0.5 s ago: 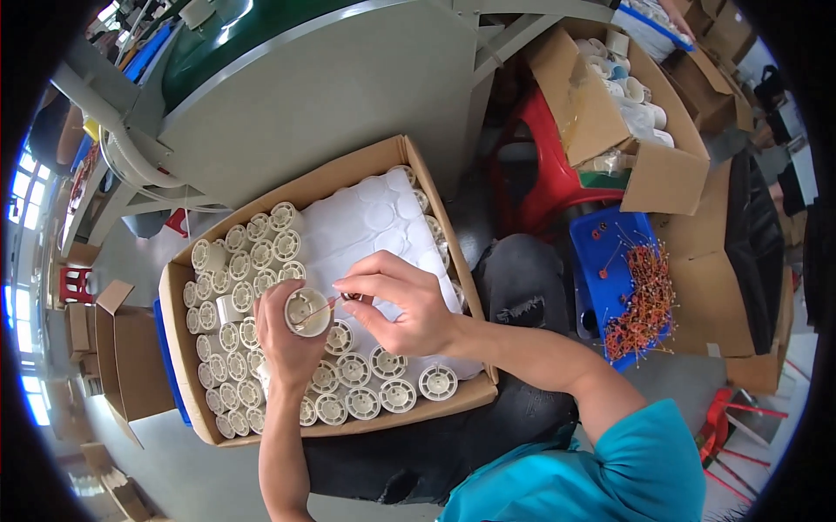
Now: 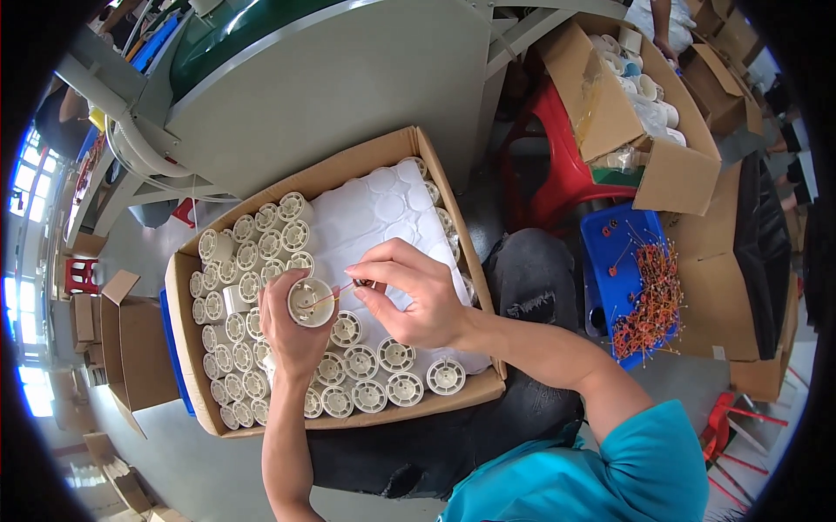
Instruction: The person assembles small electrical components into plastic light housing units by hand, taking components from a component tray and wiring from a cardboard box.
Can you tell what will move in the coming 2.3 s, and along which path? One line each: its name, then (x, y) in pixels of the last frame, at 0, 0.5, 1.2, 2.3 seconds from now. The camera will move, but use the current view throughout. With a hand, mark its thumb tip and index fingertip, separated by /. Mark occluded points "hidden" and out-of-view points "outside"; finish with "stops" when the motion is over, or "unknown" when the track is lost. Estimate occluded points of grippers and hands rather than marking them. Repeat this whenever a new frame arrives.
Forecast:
white cylindrical plastic housing: (310, 301) (341, 305) (338, 307) (193, 54)
left hand: (334, 296)/(301, 273) (336, 307)/(330, 279) (352, 303)/(327, 280) (228, 54)/(178, 40)
right hand: (361, 290)/(353, 274) (343, 320)/(336, 309) (337, 317)/(333, 312) (608, 255)/(609, 241)

